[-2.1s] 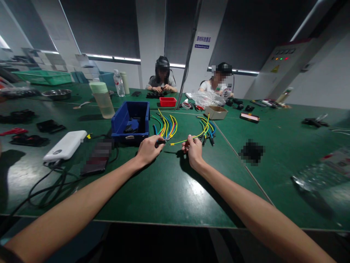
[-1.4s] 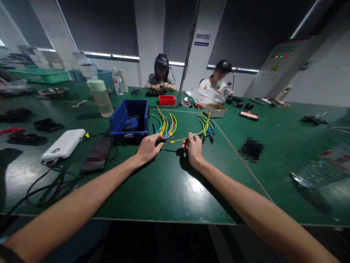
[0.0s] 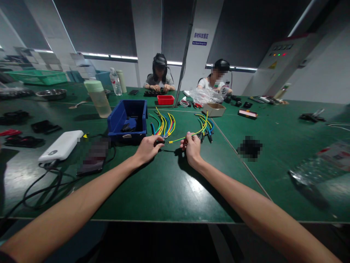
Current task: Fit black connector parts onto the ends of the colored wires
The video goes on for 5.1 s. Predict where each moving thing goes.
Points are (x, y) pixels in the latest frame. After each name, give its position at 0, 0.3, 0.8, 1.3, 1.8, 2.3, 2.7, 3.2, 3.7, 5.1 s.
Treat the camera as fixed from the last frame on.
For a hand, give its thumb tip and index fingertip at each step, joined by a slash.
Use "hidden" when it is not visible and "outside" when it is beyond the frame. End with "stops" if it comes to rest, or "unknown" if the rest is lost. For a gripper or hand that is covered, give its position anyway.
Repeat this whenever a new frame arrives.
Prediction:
yellow wire: (196, 134) (196, 134) (196, 133) (195, 133) (194, 133) (193, 133) (192, 133) (191, 133) stops
right hand: (188, 132)/(186, 138) (188, 132)/(187, 138) (187, 132)/(186, 138) (187, 132)/(185, 138) (186, 132)/(184, 137) (184, 132)/(183, 138) (182, 133)/(181, 139) (180, 134)/(179, 139) (178, 135)/(178, 140) (176, 136)/(176, 140)

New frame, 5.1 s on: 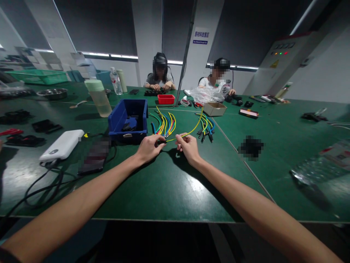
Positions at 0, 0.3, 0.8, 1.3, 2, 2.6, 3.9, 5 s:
left hand: (165, 145)/(165, 142) (165, 145)/(165, 143) (166, 145)/(166, 143) (167, 146)/(167, 143) (171, 148)/(172, 148) (170, 147)/(168, 146) (156, 145)/(160, 145) (156, 145)/(160, 145)
right hand: (177, 135)/(177, 140) (176, 135)/(176, 140) (176, 136)/(176, 140) (176, 136)/(176, 140) (179, 134)/(178, 140) (170, 144)/(169, 140) (206, 131)/(205, 132) (205, 132)/(208, 131)

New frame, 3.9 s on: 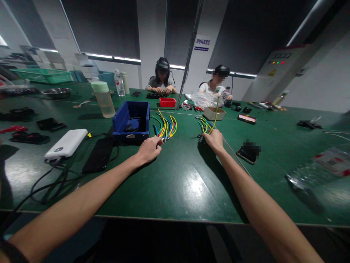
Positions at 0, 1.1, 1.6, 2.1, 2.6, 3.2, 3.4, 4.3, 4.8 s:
blue wire: hidden hidden hidden hidden (177, 133) (183, 136) (185, 137) stops
left hand: (158, 147)/(162, 146) (158, 147)/(162, 147) (157, 146)/(162, 146) (160, 147)/(164, 145) (165, 153)/(173, 152) (168, 152)/(172, 150) (161, 144)/(164, 144) (139, 132)/(139, 131) (139, 132)/(137, 134)
right hand: (206, 135)/(205, 135) (205, 135)/(208, 134) (201, 131)/(204, 131) (183, 135)/(183, 138) (175, 139)/(173, 143) (181, 135)/(181, 141) (187, 134)/(186, 137) stops

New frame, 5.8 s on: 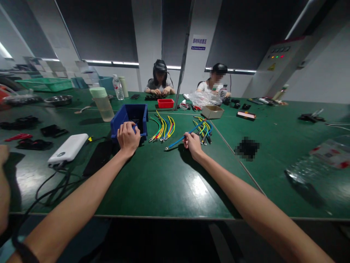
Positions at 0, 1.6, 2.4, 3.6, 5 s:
black connector sleeve: (135, 128) (159, 141) stops
left hand: (136, 128)/(135, 125) (160, 144)/(162, 143) stops
right hand: (185, 133)/(185, 136) (189, 130)/(188, 138) (189, 133)/(193, 134) (187, 133)/(192, 134) (184, 133)/(188, 135)

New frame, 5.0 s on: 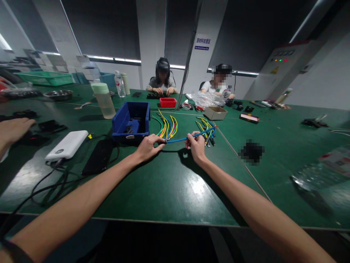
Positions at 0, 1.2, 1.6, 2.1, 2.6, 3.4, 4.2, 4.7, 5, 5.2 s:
right hand: (188, 134)/(192, 136) (186, 135)/(189, 136) (186, 135)/(190, 135) (185, 135)/(190, 135) (185, 135)/(190, 134) (184, 136)/(190, 134) (187, 133)/(192, 135) (198, 129)/(194, 134) (208, 129)/(201, 131) (209, 130)/(204, 131)

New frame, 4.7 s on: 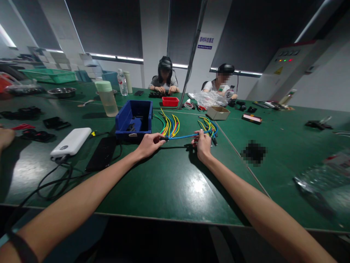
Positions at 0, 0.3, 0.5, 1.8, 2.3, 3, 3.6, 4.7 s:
right hand: (201, 129)/(196, 134) (210, 129)/(203, 131) (211, 130)/(207, 131) (209, 130)/(209, 130) (210, 130)/(208, 132) (207, 129)/(206, 132) (206, 130)/(205, 132) (202, 132)/(204, 131)

